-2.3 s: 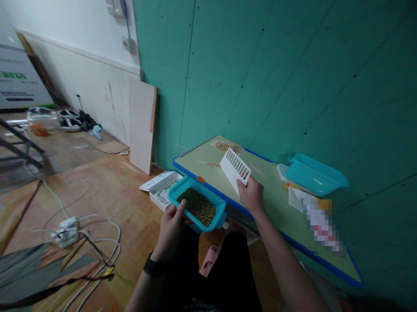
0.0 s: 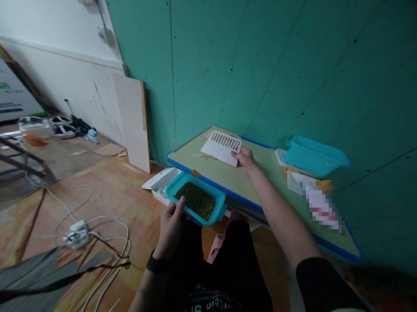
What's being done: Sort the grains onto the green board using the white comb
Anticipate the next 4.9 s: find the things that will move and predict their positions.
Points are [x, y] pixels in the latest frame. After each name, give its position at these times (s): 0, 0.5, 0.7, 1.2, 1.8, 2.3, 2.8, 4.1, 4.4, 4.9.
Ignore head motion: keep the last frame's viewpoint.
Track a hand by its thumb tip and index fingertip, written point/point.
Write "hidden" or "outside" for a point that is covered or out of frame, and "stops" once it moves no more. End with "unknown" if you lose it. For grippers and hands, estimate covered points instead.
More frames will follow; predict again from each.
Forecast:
white slotted plastic comb: [222, 146] [219, 148] [217, 149] [215, 151] [213, 153] [212, 154] [212, 154] [243, 173] [241, 169] [237, 166]
right hand: [229, 152]/[231, 150] [227, 154]/[230, 151] [226, 155]/[228, 152] [225, 157]/[227, 153] [223, 159]/[225, 155] [223, 160]/[224, 156] [224, 159]/[225, 155] [251, 181]/[254, 177] [249, 176]/[252, 172] [244, 175]/[248, 171]

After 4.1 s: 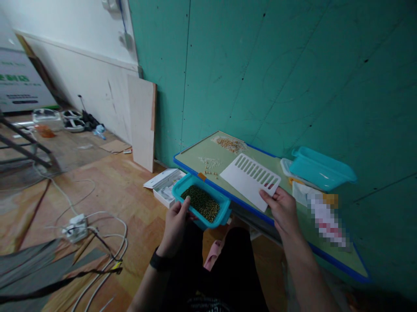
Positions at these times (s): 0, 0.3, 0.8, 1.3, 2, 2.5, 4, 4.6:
white slotted plastic comb: [250, 179] [248, 176] [244, 172] [235, 169] [232, 173] [233, 160] [218, 165] [218, 163]
teal container of green and yellow beans: [201, 202] [201, 202] [200, 201] [199, 201] [199, 202] [198, 201] [193, 199] [194, 198]
left hand: [190, 199]/[190, 208] [189, 198]/[188, 207] [189, 197]/[187, 207] [188, 197]/[187, 207] [188, 197]/[187, 207] [187, 196]/[185, 207] [182, 191]/[180, 202] [185, 192]/[182, 203]
right hand: [258, 189]/[260, 184] [256, 183]/[258, 180] [252, 181]/[254, 178] [243, 177]/[245, 174] [242, 180]/[244, 177] [239, 169]/[243, 167] [227, 172]/[229, 169] [223, 175]/[224, 172]

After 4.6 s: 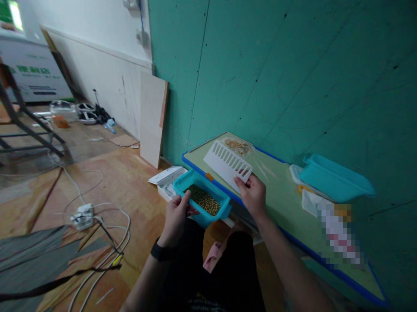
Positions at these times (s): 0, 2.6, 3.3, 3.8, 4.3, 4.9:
white slotted plastic comb: [228, 165] [283, 155] [278, 161] [274, 157] [273, 165] [263, 175]
left hand: [193, 191]/[189, 202] [195, 201]/[193, 204] stops
right hand: [233, 178]/[233, 175] [285, 169]/[283, 167] [284, 172]/[286, 171] [282, 166]/[283, 164] [283, 173]/[281, 168] [274, 186]/[273, 182]

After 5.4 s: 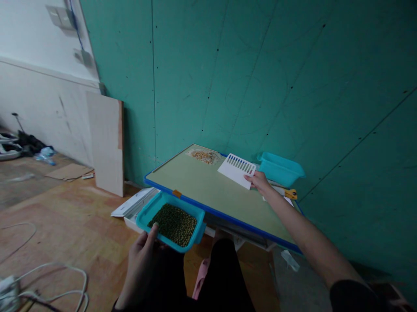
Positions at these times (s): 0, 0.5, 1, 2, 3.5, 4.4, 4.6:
white slotted plastic comb: [237, 170] [222, 171] [247, 166] [224, 165] [204, 152] [200, 152] [199, 151]
teal container of green and yellow beans: [171, 222] [172, 223] [172, 222] [171, 223] [162, 218] [166, 219] [166, 220]
left hand: [159, 225]/[158, 236] [160, 225]/[160, 231] [161, 225]/[160, 231] [160, 227]/[161, 235] [153, 218]/[152, 225] [157, 218]/[156, 222] [156, 219]/[156, 228]
right hand: [243, 177]/[244, 174] [225, 178]/[226, 174] [247, 174]/[247, 170] [226, 172]/[225, 171] [209, 157]/[210, 156] [206, 156]/[206, 156] [205, 155]/[205, 154]

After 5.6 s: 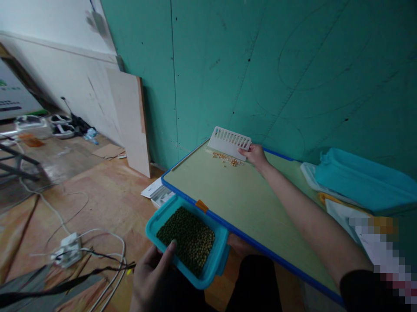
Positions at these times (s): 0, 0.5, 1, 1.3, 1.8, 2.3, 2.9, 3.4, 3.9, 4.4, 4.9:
white slotted plastic comb: [229, 143] [225, 140] [225, 145] [223, 142] [222, 148] [243, 143] [244, 146] [238, 150] [234, 159] [229, 170] [229, 186]
teal container of green and yellow beans: [187, 239] [187, 239] [186, 240] [187, 239] [187, 240] [190, 241] [192, 242] [192, 243] [196, 245] [208, 253] hidden
right hand: [237, 150]/[237, 147] [232, 147]/[232, 142] [231, 150]/[233, 146] [229, 147]/[231, 144] [229, 153]/[230, 148] [248, 150]/[250, 148] [251, 154]/[252, 152] [246, 157]/[246, 155] unknown

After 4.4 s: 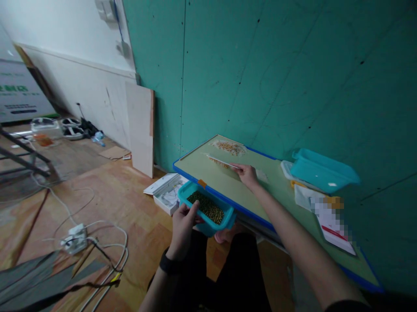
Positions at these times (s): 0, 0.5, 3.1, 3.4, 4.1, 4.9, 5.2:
white slotted plastic comb: [223, 162] [223, 172] [281, 185] [271, 183] [257, 180] [256, 180] [253, 180]
teal container of green and yellow beans: [207, 209] hidden [213, 216] stops
right hand: [233, 168]/[229, 165] [233, 179]/[228, 175] [293, 195]/[293, 192] [283, 194]/[281, 193] [268, 188]/[266, 189] [267, 190]/[265, 189] [264, 189]/[262, 188]

